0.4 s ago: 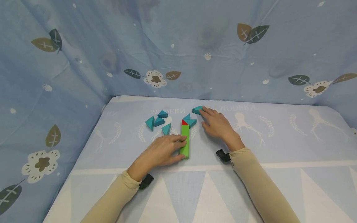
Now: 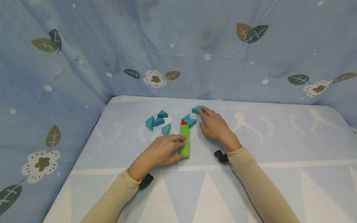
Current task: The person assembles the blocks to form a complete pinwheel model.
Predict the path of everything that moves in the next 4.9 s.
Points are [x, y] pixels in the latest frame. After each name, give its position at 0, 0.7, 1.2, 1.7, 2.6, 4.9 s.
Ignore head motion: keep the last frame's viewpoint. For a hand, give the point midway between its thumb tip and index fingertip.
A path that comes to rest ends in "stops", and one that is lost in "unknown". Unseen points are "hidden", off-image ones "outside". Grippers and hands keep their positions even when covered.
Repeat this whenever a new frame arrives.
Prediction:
teal triangular block: [197, 110] [195, 108] [192, 108] [191, 108] [190, 107] [185, 112]
right hand: [198, 116] [195, 114] [193, 111] [191, 110] [187, 109] [182, 119]

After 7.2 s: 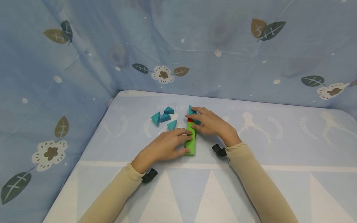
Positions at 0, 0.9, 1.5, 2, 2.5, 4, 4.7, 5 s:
small dark teal triangular block: [168, 110] [170, 111] [176, 113] [179, 113] [180, 113] [184, 114] stops
left hand: [189, 144] [167, 111] [173, 112] [175, 112] [176, 115] [180, 114] stops
right hand: [187, 122] [184, 137] [183, 140] [183, 140] [183, 140] [185, 137] stops

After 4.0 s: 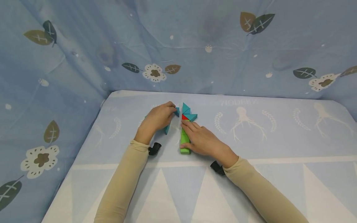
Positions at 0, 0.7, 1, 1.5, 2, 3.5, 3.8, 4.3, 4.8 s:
teal triangular block: [167, 129] [167, 129] [167, 129] [167, 129] [167, 129] [167, 129] [167, 125] [168, 121] [171, 120]
left hand: [173, 113] [174, 113] [174, 113] [176, 113] [176, 113] [157, 113] [167, 123] [168, 121] [172, 121]

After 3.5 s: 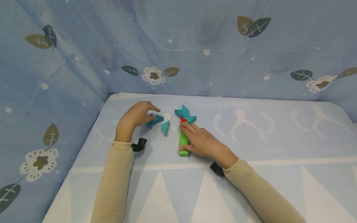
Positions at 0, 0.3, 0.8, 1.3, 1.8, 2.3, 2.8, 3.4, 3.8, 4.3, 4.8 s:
teal triangular block: [166, 128] [166, 127] [167, 124] [170, 122] [173, 119] [173, 118] [172, 118] [174, 116] stops
left hand: [156, 116] [166, 125] [168, 123] [171, 124] [169, 120] [169, 119] [168, 118] [170, 116] stops

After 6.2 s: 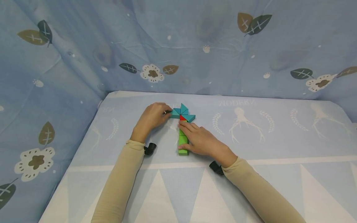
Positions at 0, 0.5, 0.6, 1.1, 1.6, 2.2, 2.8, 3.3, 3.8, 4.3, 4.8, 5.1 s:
small dark teal triangular block: hidden [156, 117] [156, 117] [158, 118] [161, 120] [162, 121] [162, 120] [163, 120] [165, 120] [170, 120] [173, 119] [175, 118]
left hand: [170, 113] [154, 109] [151, 111] [155, 118] [158, 119] [160, 118] [159, 119] [159, 120] [162, 122] [166, 121] [169, 120] [170, 120]

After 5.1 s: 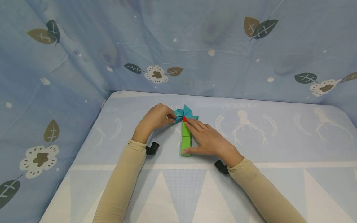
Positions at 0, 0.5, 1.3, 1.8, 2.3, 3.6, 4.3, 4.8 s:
left hand: [174, 121] [175, 121] [172, 116] [173, 118] [174, 119] [174, 117] [166, 111] [151, 121]

